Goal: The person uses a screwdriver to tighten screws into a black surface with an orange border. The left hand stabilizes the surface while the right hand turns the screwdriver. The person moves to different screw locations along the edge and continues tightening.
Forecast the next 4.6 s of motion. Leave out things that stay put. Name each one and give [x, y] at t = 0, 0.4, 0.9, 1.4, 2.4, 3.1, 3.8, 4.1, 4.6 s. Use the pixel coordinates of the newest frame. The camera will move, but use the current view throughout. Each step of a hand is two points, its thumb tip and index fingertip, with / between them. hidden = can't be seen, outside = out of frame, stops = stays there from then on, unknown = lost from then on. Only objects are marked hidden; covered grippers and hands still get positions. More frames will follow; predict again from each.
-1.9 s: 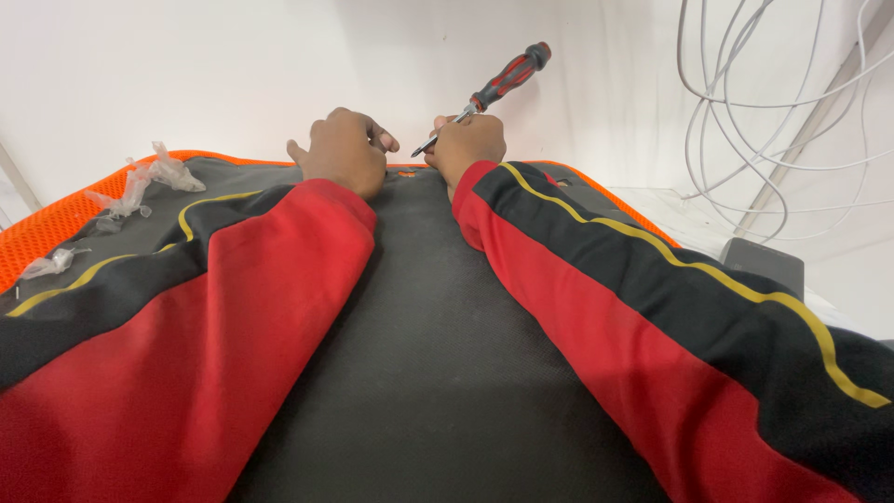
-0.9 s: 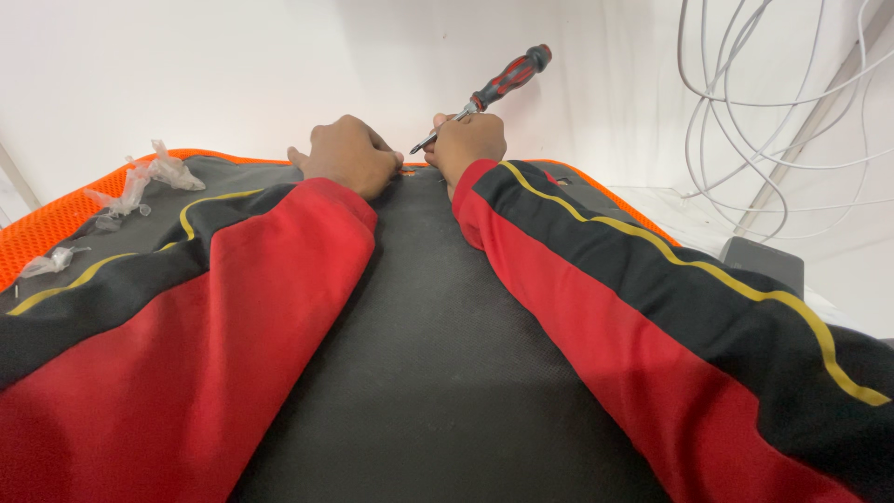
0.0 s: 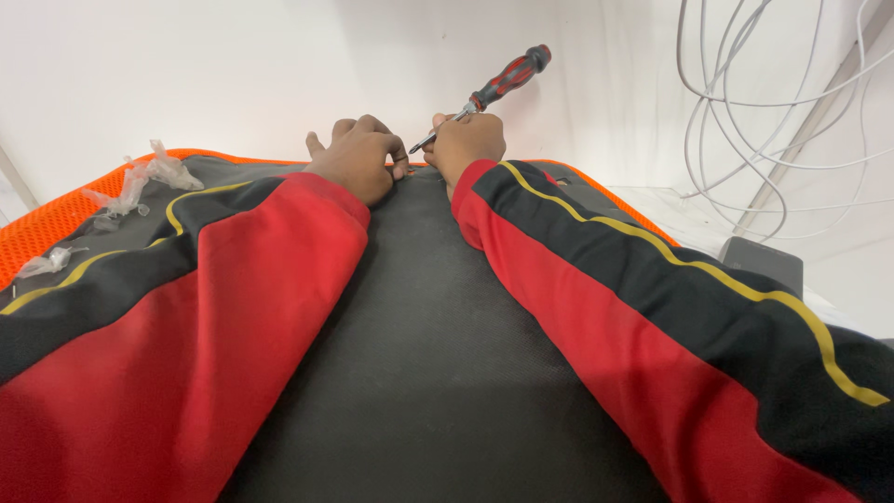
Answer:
red and black screwdriver: [481, 101] [458, 88] [434, 84] [462, 91] [448, 86] [443, 85] [458, 79] [447, 71] [427, 61]
left hand: [396, 174]/[402, 174] [387, 175]/[392, 172] [361, 152]/[370, 151] [379, 171]/[389, 169] [390, 155]/[383, 171] [399, 152]/[382, 162] [403, 176]/[398, 162] [398, 168]/[397, 157] [396, 174]/[385, 133]
right hand: [442, 119]/[437, 125] [432, 126]/[424, 128] [413, 128]/[409, 131] [432, 127]/[425, 129] [422, 127]/[417, 130] [419, 130]/[414, 131] [430, 116]/[423, 119] [421, 113]/[417, 112] [406, 110]/[409, 110]

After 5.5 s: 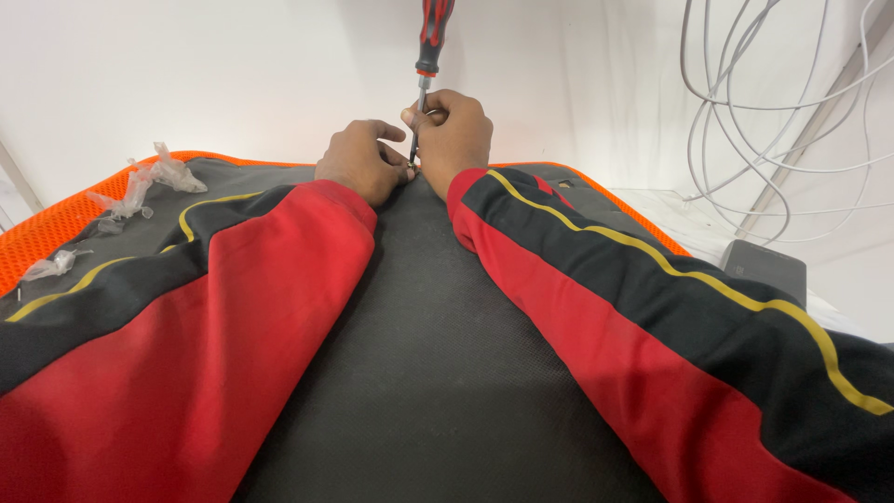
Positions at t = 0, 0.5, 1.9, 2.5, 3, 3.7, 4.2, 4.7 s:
red and black screwdriver: [427, 63] [434, 63] [408, 63] [457, 71] [475, 79] stops
left hand: [404, 175]/[399, 141] [401, 173]/[400, 140] [401, 172]/[401, 146] [419, 177]/[398, 170] [415, 174]/[405, 170] [415, 177]/[405, 163] [415, 177]/[397, 177] [406, 173]/[411, 165]
right hand: [409, 112]/[414, 114] [403, 111]/[417, 121] [401, 121]/[402, 122] [427, 116]/[423, 120] [440, 122]/[429, 124] stops

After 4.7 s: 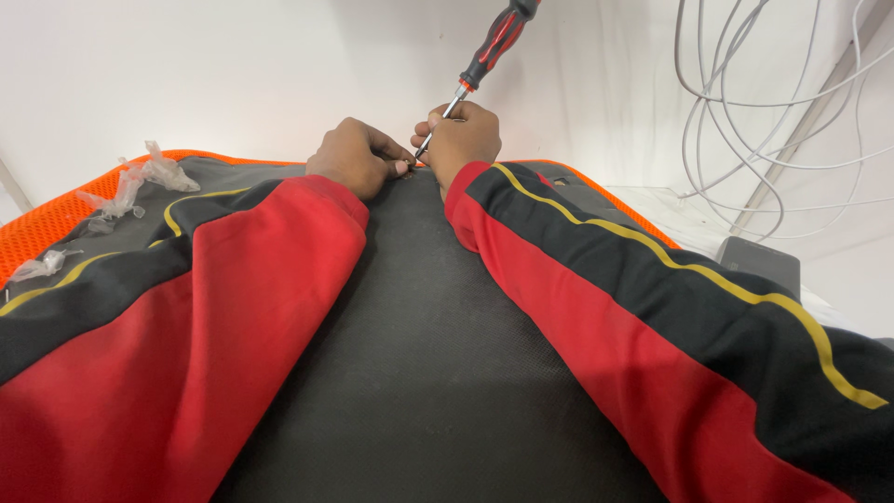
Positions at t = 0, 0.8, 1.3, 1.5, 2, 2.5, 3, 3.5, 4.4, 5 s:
red and black screwdriver: [474, 75] [473, 73] [472, 72] [472, 71] [472, 67] [422, 56] [412, 58] stops
right hand: [438, 118]/[428, 117] [439, 118]/[427, 118] [438, 116]/[428, 116] [438, 117]/[426, 116] [438, 113]/[424, 113] [407, 113]/[402, 114] [391, 117]/[405, 122] [413, 114]/[405, 103] [408, 111]/[410, 104] [402, 110]/[400, 106]

